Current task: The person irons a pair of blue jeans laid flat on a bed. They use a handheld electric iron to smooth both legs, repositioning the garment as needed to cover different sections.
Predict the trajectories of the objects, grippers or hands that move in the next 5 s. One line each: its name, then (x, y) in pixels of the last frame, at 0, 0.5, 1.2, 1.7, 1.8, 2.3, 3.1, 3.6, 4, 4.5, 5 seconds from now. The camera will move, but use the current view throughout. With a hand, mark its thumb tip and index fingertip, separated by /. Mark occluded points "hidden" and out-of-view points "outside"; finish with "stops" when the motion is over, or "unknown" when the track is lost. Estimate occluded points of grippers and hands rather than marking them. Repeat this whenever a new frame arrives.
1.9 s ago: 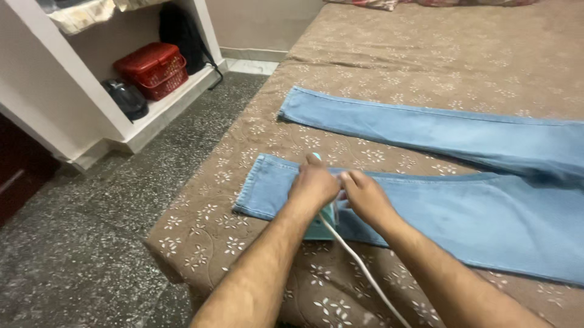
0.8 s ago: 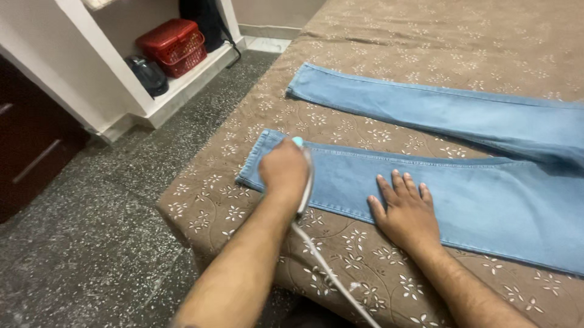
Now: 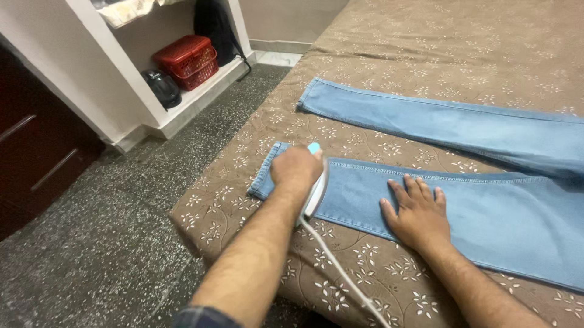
teal and white electric iron: (310, 185) (307, 180) (298, 172) (285, 188) (290, 177) (273, 185) (272, 186) (275, 174) (267, 184) (276, 177) (279, 170)
left hand: (321, 155)/(304, 162) (315, 148)/(299, 152) (302, 139)/(290, 142) (294, 158)/(277, 164) (295, 144)/(281, 152) (280, 149)/(262, 152) (280, 155)/(266, 159) (278, 142)/(267, 145) (276, 153)/(259, 156) (280, 144)/(271, 147) (284, 140)/(272, 140)

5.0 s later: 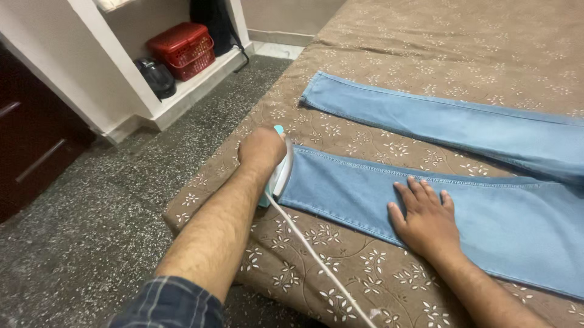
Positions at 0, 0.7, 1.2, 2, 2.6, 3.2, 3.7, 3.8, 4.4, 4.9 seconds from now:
teal and white electric iron: (277, 168) (282, 170) (278, 184) (296, 189) (304, 181) (329, 180) (295, 180) (302, 181) (312, 182) (388, 204)
left hand: (283, 137)/(271, 136) (287, 138)/(275, 135) (290, 153)/(272, 155) (305, 156)/(292, 158) (311, 150)/(303, 149) (321, 146)/(324, 139) (254, 173)/(251, 174) (255, 172)/(252, 174) (257, 170)/(256, 173) (269, 171)/(258, 173)
right hand: (392, 206)/(400, 183) (393, 206)/(400, 181) (391, 204)/(399, 181) (389, 210)/(397, 186) (386, 207)/(395, 184) (357, 180)/(358, 154) (307, 173)/(306, 155) (312, 174)/(313, 157) (312, 166)/(326, 162) (387, 185)/(393, 180)

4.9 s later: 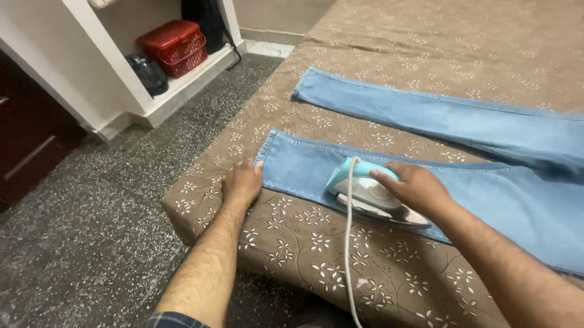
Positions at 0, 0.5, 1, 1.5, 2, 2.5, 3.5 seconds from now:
teal and white electric iron: (374, 192) (325, 183) (367, 198) (424, 221) (436, 219) (439, 226) (466, 240)
left hand: (261, 163)/(250, 166) (247, 162)/(241, 167) (308, 174)/(308, 159) (311, 179)/(302, 156) (304, 174)/(300, 156) (364, 192)/(359, 173) (380, 198)/(380, 174)
right hand: (373, 174)/(379, 169) (318, 167)/(331, 159) (367, 179)/(379, 182) (424, 205)/(435, 209) (438, 204)/(450, 208) (449, 198)/(447, 208) (482, 213)/(484, 223)

